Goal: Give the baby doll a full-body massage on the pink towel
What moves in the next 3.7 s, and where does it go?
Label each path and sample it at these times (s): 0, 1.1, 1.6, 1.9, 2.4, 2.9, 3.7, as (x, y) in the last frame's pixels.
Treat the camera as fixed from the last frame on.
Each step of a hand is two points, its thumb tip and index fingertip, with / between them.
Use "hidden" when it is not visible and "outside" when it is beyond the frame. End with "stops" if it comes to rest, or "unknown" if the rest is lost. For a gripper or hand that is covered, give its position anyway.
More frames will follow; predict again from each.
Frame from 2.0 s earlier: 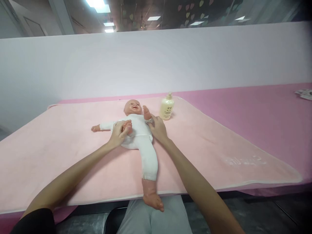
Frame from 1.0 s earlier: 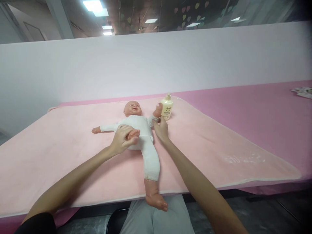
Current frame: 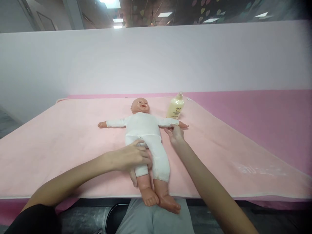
right hand: (171, 125)/(173, 122) (167, 194)/(176, 183) (153, 128)/(150, 125) (163, 152)/(167, 145) (160, 135)/(157, 131) (178, 187)/(188, 177) (168, 197)/(176, 191)

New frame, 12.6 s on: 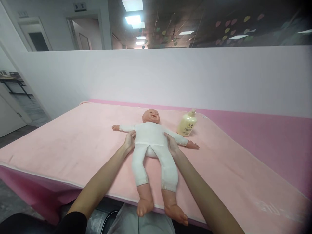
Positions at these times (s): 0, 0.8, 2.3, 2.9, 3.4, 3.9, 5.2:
left hand: (135, 130)/(139, 130) (142, 135)/(143, 131) stops

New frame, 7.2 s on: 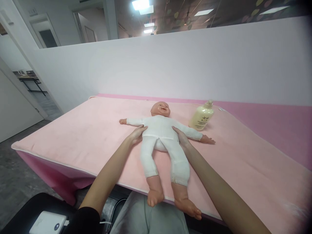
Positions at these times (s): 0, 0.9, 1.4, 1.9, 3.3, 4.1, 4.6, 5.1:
left hand: (149, 127)/(148, 126) (143, 120)/(148, 120) (147, 121)/(149, 122) unknown
right hand: (171, 128)/(167, 126) (178, 125)/(171, 123) (175, 127)/(174, 124) (173, 127)/(172, 124) (198, 129)/(205, 129) (200, 129)/(202, 132) unknown

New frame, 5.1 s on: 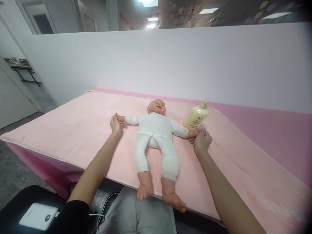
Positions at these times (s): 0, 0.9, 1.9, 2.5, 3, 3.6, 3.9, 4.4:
left hand: (115, 115)/(118, 113) (121, 115)/(120, 116) (118, 115)/(120, 116) (121, 116)/(119, 115) (120, 113)/(120, 116) (121, 115)/(119, 114) (114, 113)/(120, 115) (123, 114)/(120, 115)
right hand: (203, 127)/(198, 134) (192, 128)/(195, 133) stops

